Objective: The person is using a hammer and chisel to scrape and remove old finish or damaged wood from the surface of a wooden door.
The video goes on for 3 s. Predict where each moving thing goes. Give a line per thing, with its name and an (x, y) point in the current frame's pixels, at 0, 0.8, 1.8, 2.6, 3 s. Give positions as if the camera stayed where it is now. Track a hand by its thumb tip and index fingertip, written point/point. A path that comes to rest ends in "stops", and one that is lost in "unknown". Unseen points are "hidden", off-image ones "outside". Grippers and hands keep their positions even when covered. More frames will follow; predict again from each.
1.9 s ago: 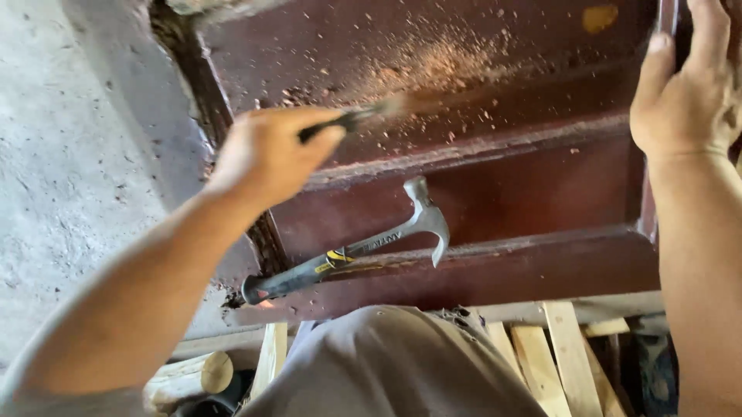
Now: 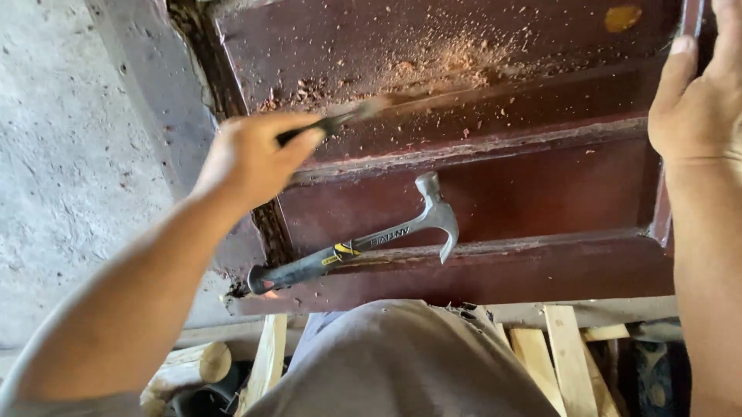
black-handled steel chisel: (328, 123) (382, 111) (354, 111) (291, 141) (297, 147)
left hand: (318, 137)/(320, 121) (374, 120)/(375, 108) (344, 122)/(347, 110) (274, 166)/(272, 137) (287, 170)/(287, 139)

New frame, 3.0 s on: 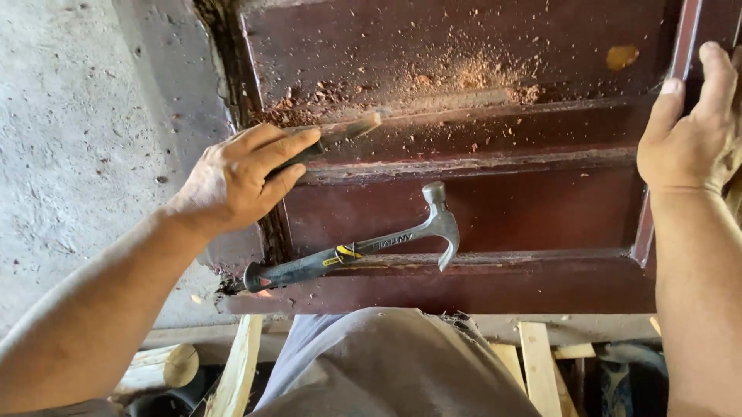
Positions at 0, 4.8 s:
black-handled steel chisel: (318, 141) (326, 110)
left hand: (305, 163)/(311, 132) (309, 122)/(327, 108)

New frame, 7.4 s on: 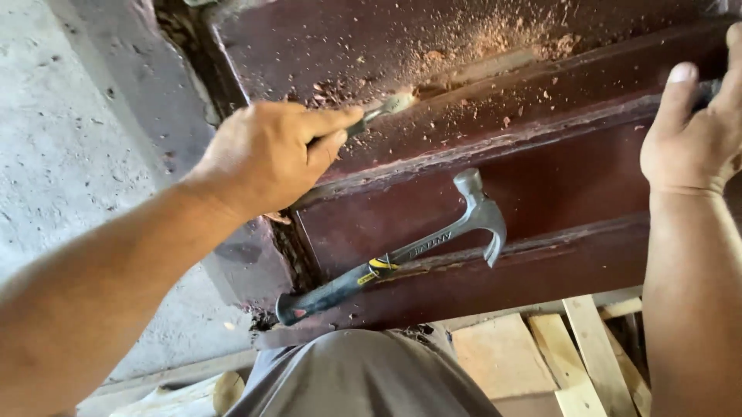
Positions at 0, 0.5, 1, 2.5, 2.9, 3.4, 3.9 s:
black-handled steel chisel: (358, 122) (373, 120) (455, 84) (460, 93) (453, 94) (492, 89) (295, 238)
left hand: (340, 139)/(357, 114) (361, 131)/(379, 108) (437, 100)/(458, 80) (434, 117)/(450, 92) (431, 117)/(444, 91) (485, 100)/(496, 81) (292, 274)/(275, 229)

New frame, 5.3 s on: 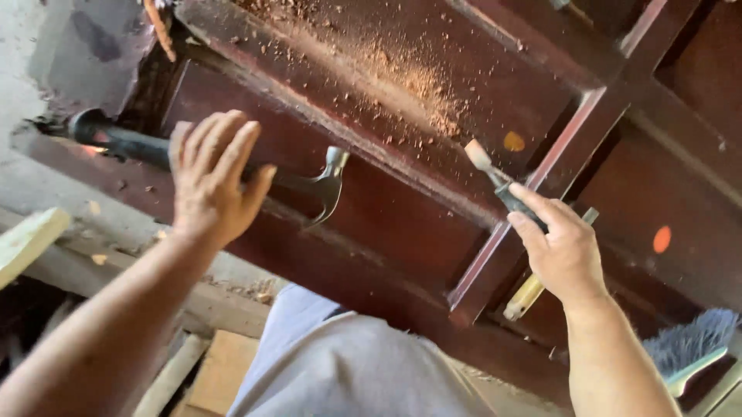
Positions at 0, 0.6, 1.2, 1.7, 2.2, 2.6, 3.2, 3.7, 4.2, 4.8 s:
black-handled steel chisel: (507, 191) (495, 153) (467, 135) (479, 149) (454, 126) (455, 125) (402, 92) (408, 98) (436, 120) (394, 86)
right hand: (515, 209)/(516, 181) (508, 166)/(502, 150) (484, 148)/(475, 129) (494, 159)/(487, 142) (473, 141)/(464, 124) (473, 141)/(464, 122) (426, 109)/(415, 90) (424, 112)/(416, 91) (445, 125)/(437, 106) (409, 101)/(401, 82)

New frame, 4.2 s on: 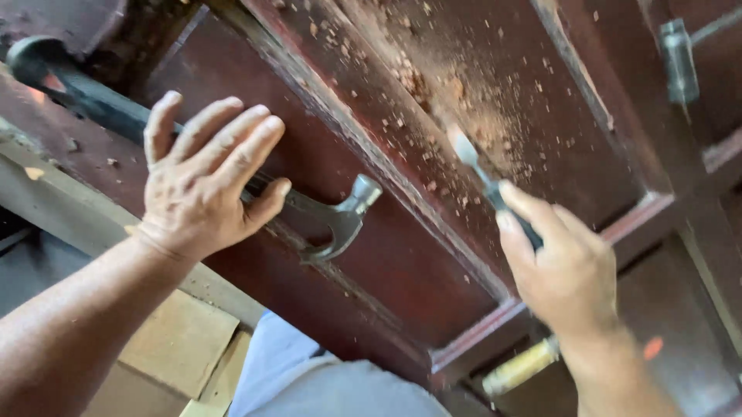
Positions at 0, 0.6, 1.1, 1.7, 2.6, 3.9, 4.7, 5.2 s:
black-handled steel chisel: (495, 192) (458, 135) (460, 140) (430, 101) (504, 202) (499, 192) (492, 184) (495, 183)
left hand: (289, 171)/(279, 120) (284, 168)/(272, 116) (280, 167)/(270, 117) (274, 165)/(269, 115) (283, 170)/(274, 118) stops
right hand: (503, 203)/(501, 177) (471, 160)/(469, 134) (469, 167)/(467, 136) (450, 136)/(447, 106) (522, 223)/(522, 201) (514, 210)/(513, 190) (509, 202)/(509, 182) (509, 209)/(511, 186)

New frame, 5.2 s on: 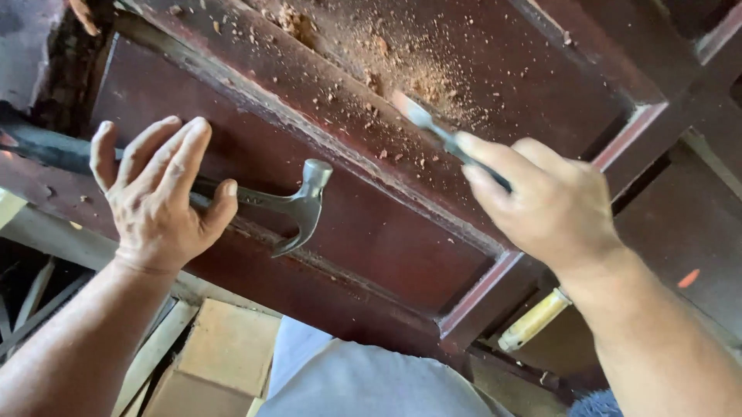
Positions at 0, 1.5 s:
black-handled steel chisel: (453, 144) (446, 311)
left hand: (231, 176)/(206, 126) (236, 190)/(218, 143)
right hand: (475, 168)/(469, 143) (444, 344)/(462, 317)

